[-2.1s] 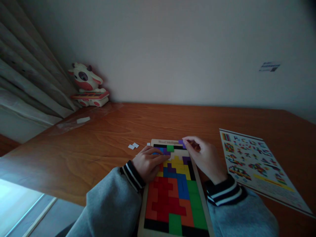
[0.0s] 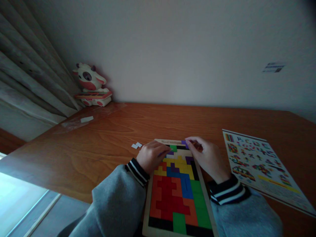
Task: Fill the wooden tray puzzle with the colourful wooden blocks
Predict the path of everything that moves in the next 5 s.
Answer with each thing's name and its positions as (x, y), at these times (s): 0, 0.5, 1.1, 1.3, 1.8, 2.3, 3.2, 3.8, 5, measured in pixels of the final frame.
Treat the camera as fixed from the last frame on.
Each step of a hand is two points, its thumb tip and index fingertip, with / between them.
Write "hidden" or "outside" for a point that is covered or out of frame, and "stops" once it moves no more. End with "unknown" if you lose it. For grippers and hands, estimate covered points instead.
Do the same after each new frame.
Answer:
small white block: (134, 146) (134, 146) (134, 146) (134, 146) (134, 147) (134, 147) (160, 145) (184, 144) (180, 147)
left hand: (169, 151)/(170, 151) (182, 170)/(181, 163) (181, 168)/(180, 159) (180, 168)/(179, 160) (156, 150)/(159, 147) (137, 147)/(140, 144) (159, 146)/(160, 145) (183, 145)/(182, 144) (178, 148)/(178, 147)
right hand: (188, 142)/(186, 141) (188, 141)/(186, 141) (189, 142)/(186, 142) (189, 142)/(186, 142) (189, 143)/(187, 142) (189, 142)/(187, 141) (193, 139)/(190, 137) (191, 141)/(188, 138) (182, 148)/(179, 147)

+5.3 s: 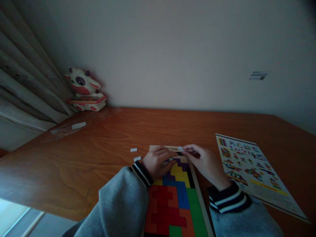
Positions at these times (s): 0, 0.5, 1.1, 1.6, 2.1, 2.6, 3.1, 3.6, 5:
small white block: (180, 149) (182, 155) (182, 159) (182, 160) (182, 160) (182, 161) (182, 161) (182, 161) hidden
small white block: (137, 159) (137, 159) (137, 159) (137, 159) (137, 159) (137, 159) (137, 159) (137, 159) (149, 162)
left hand: (175, 162)/(178, 156) (177, 169)/(180, 166) (178, 170)/(179, 169) (178, 169)/(178, 169) (179, 172)/(179, 162) (180, 172)/(179, 168) (152, 151)/(153, 149) (136, 151)/(137, 150) (160, 162)/(164, 156)
right hand: (183, 151)/(181, 150) (186, 152)/(182, 153) (184, 158)/(180, 157) (183, 157)/(180, 157) (183, 157)/(180, 156) (183, 158)/(180, 155) (183, 156)/(180, 155) (183, 157)/(180, 155) (166, 163)/(161, 161)

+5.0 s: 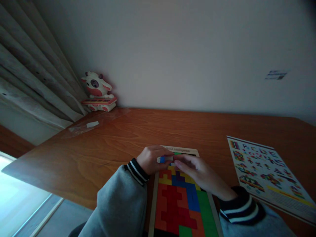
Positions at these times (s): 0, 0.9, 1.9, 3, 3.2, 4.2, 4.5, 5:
small purple block: hidden hidden hidden hidden hidden hidden (190, 177) (193, 170)
left hand: (170, 161)/(174, 156) (180, 160)/(180, 154) (178, 161)/(178, 160) (178, 161)/(179, 155) (180, 165)/(182, 159) (180, 168)/(183, 160) (178, 164)/(181, 159) (174, 162)/(179, 160)
right hand: (176, 162)/(171, 160) (182, 155)/(177, 155) (188, 155)/(188, 154) (199, 161)/(199, 164) (197, 166)/(195, 167) (187, 165)/(191, 166) (198, 168)/(196, 163) (194, 173)/(194, 168)

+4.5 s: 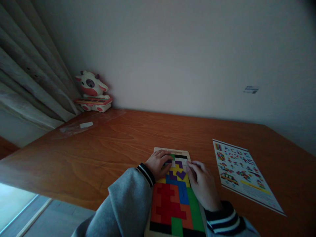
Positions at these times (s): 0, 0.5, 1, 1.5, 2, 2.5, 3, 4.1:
small purple block: (181, 175) (184, 169) (187, 168) (202, 161) (198, 161) (187, 167) stops
left hand: (171, 164)/(174, 160) (168, 162)/(172, 160) (169, 161)/(171, 161) (166, 160)/(169, 159) (155, 177)/(159, 170) (156, 181)/(159, 171) (155, 181)/(159, 172) (130, 172)/(129, 165)
right hand: (189, 167)/(187, 163) (185, 172)/(185, 167) (190, 170)/(187, 167) (208, 156)/(201, 158) (202, 161)/(200, 157) (185, 164)/(186, 161) (185, 164)/(187, 164) (229, 189)/(220, 190)

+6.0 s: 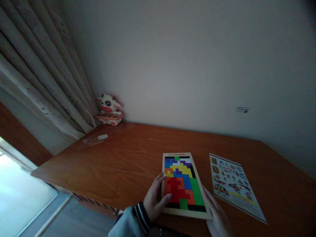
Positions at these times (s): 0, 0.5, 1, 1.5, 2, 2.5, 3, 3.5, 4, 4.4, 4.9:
wooden puzzle tray: (181, 182) (182, 180) (182, 180) (183, 174) (150, 170) (152, 172) (153, 170) (178, 164) (186, 171) (189, 174) (187, 171)
assembled colourful wooden blocks: (181, 182) (181, 180) (182, 180) (182, 174) hidden hidden hidden (152, 169) stops
small purple block: (189, 165) (187, 161) (187, 162) (183, 152) hidden hidden hidden (145, 156) stops
left hand: (168, 195)/(166, 176) (171, 197)/(170, 183) (173, 203)/(172, 188) (143, 177)/(144, 176) (125, 175)/(127, 173) (137, 181)/(137, 175) (135, 177)/(137, 173) (159, 189)/(160, 175) (159, 195)/(161, 183) (158, 191)/(160, 182) (155, 194)/(156, 182)
right hand: (206, 198)/(201, 189) (201, 199)/(196, 189) (201, 201)/(195, 189) (184, 194)/(189, 183) (138, 192)/(142, 175) (153, 200)/(161, 178) (154, 197)/(163, 177) (177, 190)/(180, 178) (203, 198)/(204, 189) (205, 198)/(206, 189) (184, 201)/(182, 188)

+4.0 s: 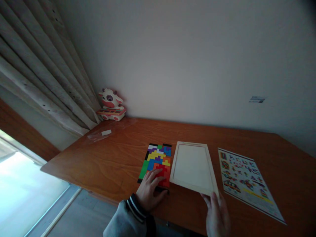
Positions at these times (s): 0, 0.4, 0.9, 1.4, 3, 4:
wooden puzzle tray: (193, 167) (196, 169) (194, 167) (189, 169) (189, 174) hidden
left hand: (165, 191)/(166, 179) (164, 187)/(165, 178) (160, 189)/(161, 177) (161, 188)/(160, 177) (131, 167)/(132, 166) (144, 174)/(146, 176)
right hand: (212, 195)/(213, 185) (214, 195)/(215, 185) (191, 197)/(188, 184) (189, 201)/(185, 189) (203, 196)/(201, 190) unknown

